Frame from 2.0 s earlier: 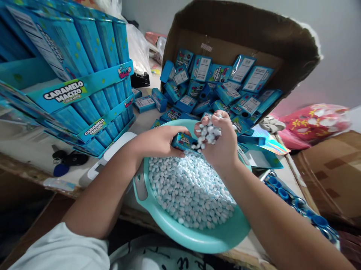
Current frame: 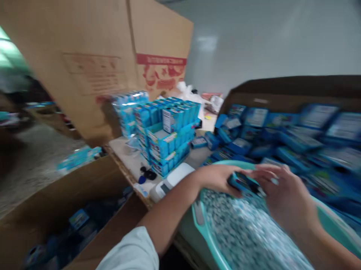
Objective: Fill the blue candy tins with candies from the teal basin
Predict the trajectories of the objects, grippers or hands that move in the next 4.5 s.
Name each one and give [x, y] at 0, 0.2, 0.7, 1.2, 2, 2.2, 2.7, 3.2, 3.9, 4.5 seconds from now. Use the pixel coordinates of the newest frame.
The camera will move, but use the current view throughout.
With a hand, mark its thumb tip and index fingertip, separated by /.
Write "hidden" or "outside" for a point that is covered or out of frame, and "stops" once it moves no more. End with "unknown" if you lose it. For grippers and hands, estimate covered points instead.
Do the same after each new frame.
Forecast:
blue candy tin: [245, 184] [245, 183] [245, 180] [245, 181] [244, 176] [245, 176] [245, 178] stops
handful of white and blue candies: hidden hidden hidden hidden hidden hidden hidden [273, 177] [264, 180] hidden
left hand: [243, 204]/[255, 184] [246, 198]/[257, 180] [247, 195]/[249, 179] [248, 194]/[245, 180] [246, 190]/[243, 174] [247, 191]/[244, 176] [247, 191]/[244, 177] [247, 194]/[248, 179] [247, 196]/[250, 182] [249, 193]/[252, 177]
right hand: [283, 165]/[261, 169] [280, 159]/[257, 167] [281, 165]/[248, 155] [260, 175]/[258, 177] unknown

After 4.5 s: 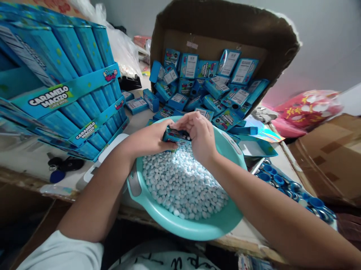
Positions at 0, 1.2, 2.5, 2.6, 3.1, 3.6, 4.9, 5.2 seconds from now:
blue candy tin: [177, 137] [177, 127] [179, 138] [179, 137] [173, 124] [102, 141] [114, 147] [114, 147]
left hand: [179, 147]/[182, 131] [177, 139]/[173, 122] [184, 150]/[181, 135] [184, 150]/[182, 134] [180, 136]/[170, 118] [109, 143]/[89, 133] [55, 182]/[57, 176] [59, 181]/[56, 176]
right hand: [196, 111]/[182, 123] [183, 149]/[190, 156] [198, 118]/[193, 121] [196, 119]/[189, 123] [208, 112]/[201, 116] [180, 178]/[175, 171] [165, 142]/[158, 142] [121, 127]/[114, 135]

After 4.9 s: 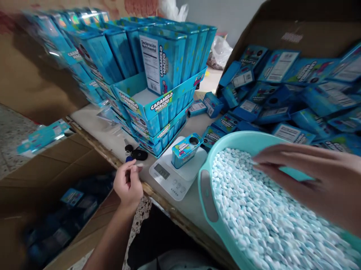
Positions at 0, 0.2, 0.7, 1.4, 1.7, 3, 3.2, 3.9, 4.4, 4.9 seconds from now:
left hand: [134, 166]/[133, 161] [135, 167]/[133, 161] [134, 167]/[132, 162] [136, 169]/[134, 164] [135, 167]/[134, 165] [135, 168]/[133, 165] [134, 168]/[133, 165] [134, 168]/[133, 166] [138, 169]/[125, 168] [137, 168]/[128, 167]
right hand: [264, 168]/[250, 165] [208, 136]/[197, 142] [221, 175]/[218, 167] [235, 165]/[232, 173] [201, 136]/[195, 138] unknown

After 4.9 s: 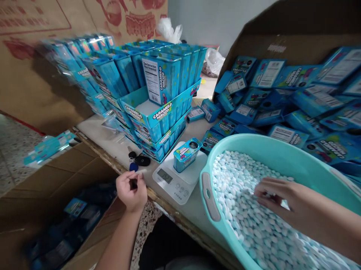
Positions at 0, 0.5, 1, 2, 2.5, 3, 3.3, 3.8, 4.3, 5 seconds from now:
left hand: [142, 174]/[133, 173] [244, 221]/[253, 211] [249, 217]/[246, 210] [257, 217]/[259, 217] [207, 148]/[212, 150] [199, 144]/[199, 139] [206, 138]/[207, 127] [289, 248]/[283, 230] [287, 236]/[283, 225] [191, 169]/[187, 166]
right hand: [256, 195]/[262, 202] [274, 221]/[264, 200] [279, 227]/[264, 204] [291, 226]/[278, 211] [298, 220]/[284, 213] [314, 218]/[292, 207] [314, 221]/[297, 208] [282, 214]/[276, 210] [280, 210]/[275, 208] [277, 207]/[266, 202]

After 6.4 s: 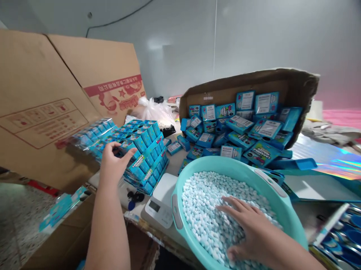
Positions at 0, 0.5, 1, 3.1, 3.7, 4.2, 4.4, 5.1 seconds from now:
blue candy tin: hidden hidden hidden [192, 166] [212, 184] stops
handful of white and blue candies: hidden hidden hidden [212, 191] [231, 169] [227, 177] [222, 180] hidden
left hand: [135, 148]/[121, 144] [179, 158]/[181, 147] [192, 169]/[188, 155] [199, 173]/[194, 162] [210, 196]/[213, 181] [211, 198]/[213, 184] [211, 198]/[212, 181] [211, 199]/[221, 180]
right hand: [230, 257]/[216, 207] [230, 222]/[220, 191] [234, 241]/[221, 190] [211, 174]/[201, 183] [236, 152]/[232, 160] [232, 154]/[227, 167] [232, 152]/[223, 170] [230, 158]/[209, 172]

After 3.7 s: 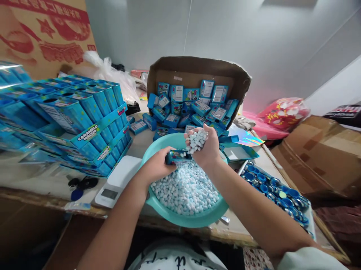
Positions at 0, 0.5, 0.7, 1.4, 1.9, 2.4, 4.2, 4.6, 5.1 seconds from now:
blue candy tin: [178, 156] [178, 157] [177, 158] [178, 157] [176, 155] [167, 147] [162, 148] [174, 155] [173, 155]
handful of white and blue candies: [197, 140] [193, 146] [190, 148] hidden hidden hidden hidden hidden hidden
handful of white and blue candies: hidden hidden hidden hidden hidden hidden hidden [192, 136] [184, 141]
left hand: [176, 166]/[180, 153] [177, 168]/[179, 156] [177, 168]/[178, 154] [178, 168]/[187, 151] [174, 164]/[178, 152] [170, 155]/[164, 142] [167, 152]/[161, 141] [176, 162]/[175, 149] [177, 160]/[176, 147]
right hand: [203, 124]/[199, 131] [199, 126]/[195, 137] [201, 122]/[192, 140] [201, 126]/[180, 142] [179, 150]/[175, 150] [183, 152]/[184, 159] unknown

